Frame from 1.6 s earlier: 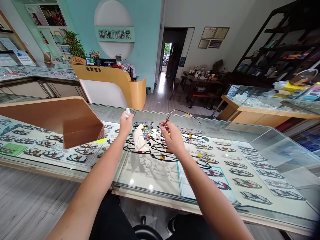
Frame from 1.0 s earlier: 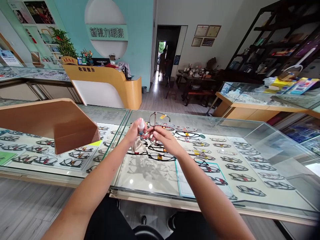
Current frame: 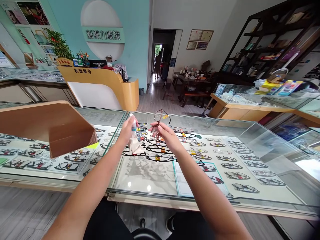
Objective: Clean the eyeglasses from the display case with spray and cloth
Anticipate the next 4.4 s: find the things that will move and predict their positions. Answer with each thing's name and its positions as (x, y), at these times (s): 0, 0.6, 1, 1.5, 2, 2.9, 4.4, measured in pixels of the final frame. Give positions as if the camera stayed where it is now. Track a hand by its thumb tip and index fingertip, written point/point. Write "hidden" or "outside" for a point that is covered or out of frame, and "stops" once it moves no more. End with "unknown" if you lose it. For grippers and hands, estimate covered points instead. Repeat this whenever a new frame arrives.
small white spray bottle: (134, 125) (110, 123) stops
beige cleaning cloth: (135, 144) (135, 144) (135, 144) (135, 144) (134, 142) (144, 137) (148, 141)
left hand: (134, 116)/(136, 124) (114, 123)/(112, 120) (114, 125)/(110, 121) (127, 121)/(125, 117) (132, 131)/(130, 126) (144, 120)/(144, 123) (152, 128)/(152, 128)

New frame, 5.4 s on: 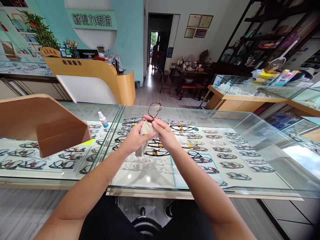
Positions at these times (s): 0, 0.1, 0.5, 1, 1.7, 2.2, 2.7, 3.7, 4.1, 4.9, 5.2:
left hand: (159, 135)/(155, 124) (159, 132)/(155, 124) (155, 126)/(155, 125) (157, 131)/(155, 129) (153, 125)/(150, 124) (148, 121)/(149, 128) (157, 132)/(156, 131) (149, 123)/(153, 127) (156, 131)/(154, 127) (149, 124)/(154, 127) (151, 126)/(156, 126)
right hand: (151, 121)/(143, 120) (151, 121)/(143, 121) (151, 122)/(142, 120) (154, 119)/(145, 118) (151, 123)/(139, 125) (148, 126)/(151, 136) (154, 119)/(146, 122) (151, 121)/(145, 129) (152, 120)/(143, 126) (152, 121)/(142, 128) (154, 119)/(143, 125)

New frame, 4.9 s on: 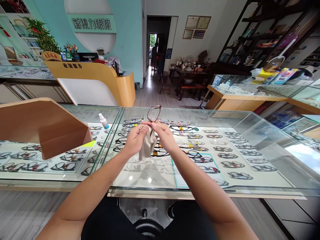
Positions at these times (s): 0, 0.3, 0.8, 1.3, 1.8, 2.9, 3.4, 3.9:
left hand: (149, 125)/(153, 127) (151, 127)/(155, 127) (152, 127)/(157, 126) (152, 126)/(155, 128) (153, 127)/(154, 132) (153, 128)/(148, 139) (155, 134)/(152, 137) (156, 131)/(150, 137)

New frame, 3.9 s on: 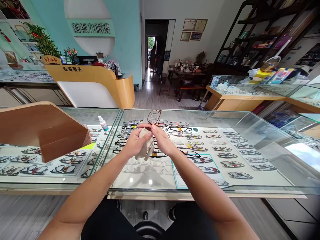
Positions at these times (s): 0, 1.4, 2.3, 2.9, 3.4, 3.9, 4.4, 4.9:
brown-framed eyeglasses: (153, 124) (147, 129) stops
beige cleaning cloth: (146, 144) (135, 136) (139, 137) (138, 137) (139, 137) (137, 135) (138, 130) (142, 134)
left hand: (154, 132)/(149, 138) (131, 111)/(139, 117) (139, 119)/(139, 122) (139, 119)/(138, 123) (143, 121)/(141, 126) (132, 114)/(130, 120) (134, 115)/(130, 120) (143, 124)/(144, 126)
right hand: (152, 124)/(136, 128) (146, 130)/(138, 139) (147, 128)/(141, 139) (145, 132)/(141, 144) (145, 132)/(143, 144) (145, 130)/(142, 142) (143, 131)/(138, 139) (143, 131)/(140, 140)

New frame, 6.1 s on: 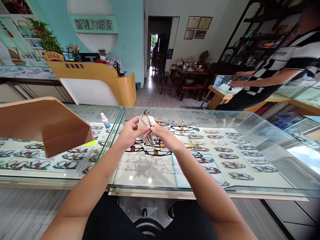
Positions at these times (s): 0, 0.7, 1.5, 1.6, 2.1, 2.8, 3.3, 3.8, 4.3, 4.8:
brown-framed eyeglasses: (150, 127) (149, 128) (149, 126) (149, 127) (147, 130) (149, 128) (146, 130) (145, 130) (155, 120) (155, 120)
beige cleaning cloth: (146, 126) (146, 129) (146, 130) (146, 131) (142, 138) (144, 138) (142, 138) (142, 139) (144, 130) (147, 138)
left hand: (152, 127)/(147, 125) (152, 128)/(147, 129) (146, 122)/(146, 123) (148, 125)/(146, 123) (141, 118)/(142, 126) (143, 119)/(144, 125) (141, 117)/(140, 126) (143, 119)/(140, 128) (135, 114)/(141, 120) (147, 121)/(151, 128)
right hand: (150, 126)/(145, 140) (149, 130)/(143, 142) (148, 126)/(146, 135) (148, 127)/(146, 135) (147, 130)/(144, 139) (149, 127)/(147, 137) (147, 129)/(144, 139) (145, 130)/(142, 141) (158, 119)/(150, 127) (158, 118)/(149, 125)

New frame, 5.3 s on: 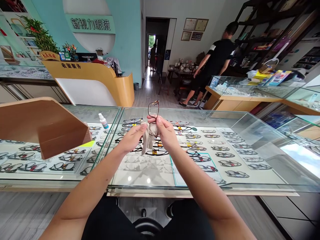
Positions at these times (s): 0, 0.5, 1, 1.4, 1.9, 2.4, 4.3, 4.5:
brown-framed eyeglasses: (154, 119) (150, 121) (151, 121) (150, 122) (161, 114) (149, 119) (146, 76) (154, 65)
beige cleaning cloth: (147, 138) (144, 139) (146, 138) (145, 140) (149, 136) (131, 125) hidden (118, 91)
left hand: (147, 124)/(152, 133) (152, 127)/(147, 135) (158, 138)/(153, 132) (151, 126)/(151, 129) (145, 121)/(146, 127) (141, 122)/(134, 126) unknown
right hand: (156, 117)/(147, 124) (151, 122)/(141, 126) (153, 121)/(144, 125) (149, 124)/(141, 131) (163, 113)/(154, 116) (158, 119)/(155, 130) (165, 98)/(177, 65) (175, 83)/(190, 47)

